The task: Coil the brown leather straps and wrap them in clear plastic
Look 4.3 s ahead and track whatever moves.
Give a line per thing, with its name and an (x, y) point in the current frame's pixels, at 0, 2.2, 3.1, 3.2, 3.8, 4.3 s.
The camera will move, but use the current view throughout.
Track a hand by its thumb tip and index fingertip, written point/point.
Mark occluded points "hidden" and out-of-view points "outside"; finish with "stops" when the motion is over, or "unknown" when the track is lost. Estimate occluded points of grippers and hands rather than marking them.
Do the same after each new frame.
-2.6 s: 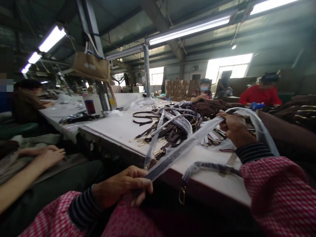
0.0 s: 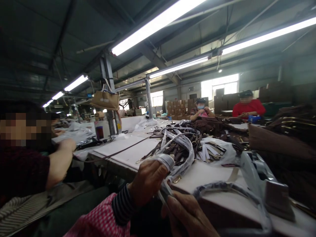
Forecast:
plastic-sleeved brown strap with gold clasps: (165, 178) (172, 181) (162, 192) (160, 164) (168, 196) (171, 178)
left hand: (169, 167)/(175, 165) (173, 198)/(171, 188) (164, 171)/(167, 192) (155, 150)/(165, 157) (169, 202)/(161, 204) (171, 160)/(178, 172)
right hand: (168, 206)/(165, 217) (206, 228)/outside (167, 187)/(160, 188) (162, 194)/(155, 202) (182, 188)/(193, 207) unknown

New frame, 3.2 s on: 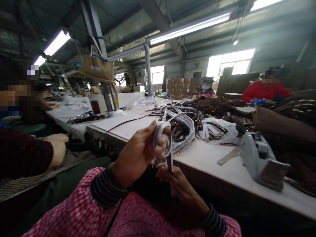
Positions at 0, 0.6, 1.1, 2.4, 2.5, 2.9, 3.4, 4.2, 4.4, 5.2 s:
plastic-sleeved brown strap with gold clasps: (163, 140) (170, 169) (176, 154) (198, 152) (197, 150) (202, 152) (204, 161) (199, 156) (197, 157) (200, 148)
left hand: (159, 124)/(171, 133) (171, 175)/(162, 174) (177, 136)/(185, 149) unknown
right hand: (162, 167)/(155, 172) (185, 163)/(193, 179) unknown

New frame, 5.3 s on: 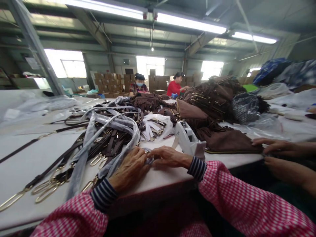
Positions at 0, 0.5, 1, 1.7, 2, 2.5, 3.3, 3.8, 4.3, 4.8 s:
plastic-sleeved brown strap with gold clasps: (148, 156) (147, 147) (149, 145) (151, 142) (150, 142) (150, 143) (151, 142) (158, 148) stops
small beige paper strip: (175, 143) (170, 149) (165, 155) (157, 142) (157, 139) (154, 144) (155, 146) (159, 148) (163, 151) (157, 141)
left hand: (149, 164)/(148, 164) (147, 148)/(145, 153) unknown
right hand: (153, 162)/(148, 157) (174, 152)/(172, 151) (172, 151)/(172, 153) (167, 143)/(161, 139) (165, 142)/(161, 136) (156, 144)/(156, 147) (163, 153)/(154, 149) (166, 157)/(158, 160) (162, 154)/(160, 156) (159, 150)/(159, 151)

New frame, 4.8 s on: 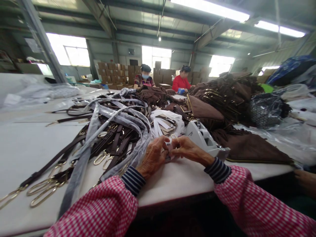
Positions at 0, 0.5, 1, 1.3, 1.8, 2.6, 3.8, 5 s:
plastic-sleeved brown strap with gold clasps: (169, 150) (168, 150) (169, 153) (171, 154) (171, 151) (171, 153) (167, 140) (169, 139)
small beige paper strip: (169, 143) hidden hidden hidden (170, 161) (170, 161) (168, 139) (169, 141)
piece of clear tape: hidden hidden hidden hidden hidden hidden (224, 138) (171, 141)
left hand: (167, 151)/(169, 144) (173, 156)/(168, 152) (175, 160)/(176, 160) (173, 161)/(174, 160) (169, 160)/(169, 161) (173, 164)/(169, 159) (168, 141)/(165, 148) (169, 141)/(167, 147)
right hand: (171, 153)/(171, 154) (168, 151)/(173, 154) (173, 156)/(171, 159) (172, 156)/(175, 160) (178, 167)/(169, 162) (181, 171)/(170, 162) (227, 141)/(232, 147) (170, 141)/(175, 150)

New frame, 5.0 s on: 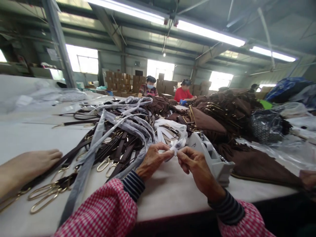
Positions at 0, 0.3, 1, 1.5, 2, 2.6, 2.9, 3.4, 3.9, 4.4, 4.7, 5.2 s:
plastic-sleeved brown strap with gold clasps: (175, 149) (174, 150) (171, 162) (169, 161) (169, 160) (170, 160) (168, 163) (169, 165) (170, 164) (173, 174) (176, 176) (175, 198)
left hand: (174, 152)/(172, 157) (175, 153)/(173, 158) (176, 151)/(172, 159) (174, 151)/(172, 159) (174, 150)/(174, 157) (173, 150)/(172, 158) (174, 154)/(171, 160) (176, 161)/(172, 163) unknown
right hand: (176, 151)/(181, 161) (175, 150)/(183, 160) (175, 149)/(180, 157) (174, 151)/(173, 158) (174, 153)/(175, 161) (181, 154)/(181, 153) (176, 159)/(169, 153) (175, 157)/(170, 153) (175, 154)/(174, 159) (185, 175)/(177, 174) (186, 183)/(183, 184) (187, 214)/(178, 197)

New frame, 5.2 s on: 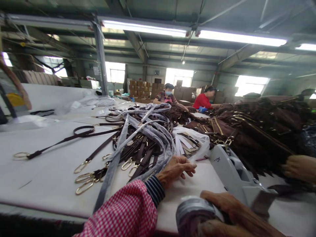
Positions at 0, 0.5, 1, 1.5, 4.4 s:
plastic-sleeved brown strap with gold clasps: (168, 142) (168, 142) (168, 142) (168, 142) outside
left hand: (198, 166)/(194, 172) (194, 165)/(191, 171) (195, 181)/(192, 182) (166, 171)/(167, 166) unknown
right hand: outside/(200, 215) (182, 114)/(180, 114) (192, 168)/(192, 176) (193, 173)/(192, 175) outside

